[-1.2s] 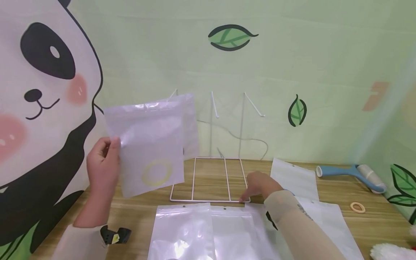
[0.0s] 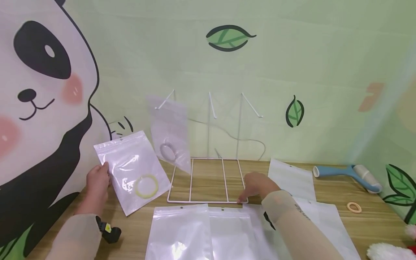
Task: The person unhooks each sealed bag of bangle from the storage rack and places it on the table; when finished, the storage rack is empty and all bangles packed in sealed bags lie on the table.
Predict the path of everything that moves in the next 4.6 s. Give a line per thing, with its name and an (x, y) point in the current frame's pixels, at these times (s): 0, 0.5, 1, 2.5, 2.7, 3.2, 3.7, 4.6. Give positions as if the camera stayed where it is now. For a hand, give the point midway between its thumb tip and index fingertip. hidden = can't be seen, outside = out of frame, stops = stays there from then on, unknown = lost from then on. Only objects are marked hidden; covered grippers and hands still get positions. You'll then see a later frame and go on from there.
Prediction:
sealed bag with yellow bangle: (133, 172) (134, 181) (138, 185) stops
sealed bag with gray bangle: (170, 134) (170, 134) (170, 134) (166, 132) (164, 133) (162, 139) (157, 141) (125, 201)
left hand: (114, 164) (114, 171) (115, 165) (146, 110) (144, 111) (139, 113) (133, 114) (91, 167)

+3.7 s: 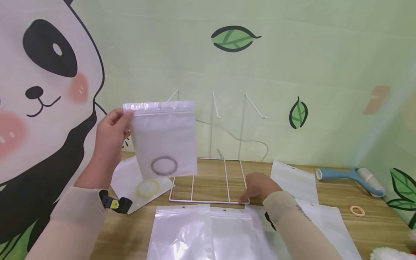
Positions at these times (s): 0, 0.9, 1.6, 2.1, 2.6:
sealed bag with gray bangle: (162, 139) (130, 198) (110, 206) (109, 217) (113, 222)
left hand: (137, 113) (96, 164) (75, 182) (77, 188) (84, 182)

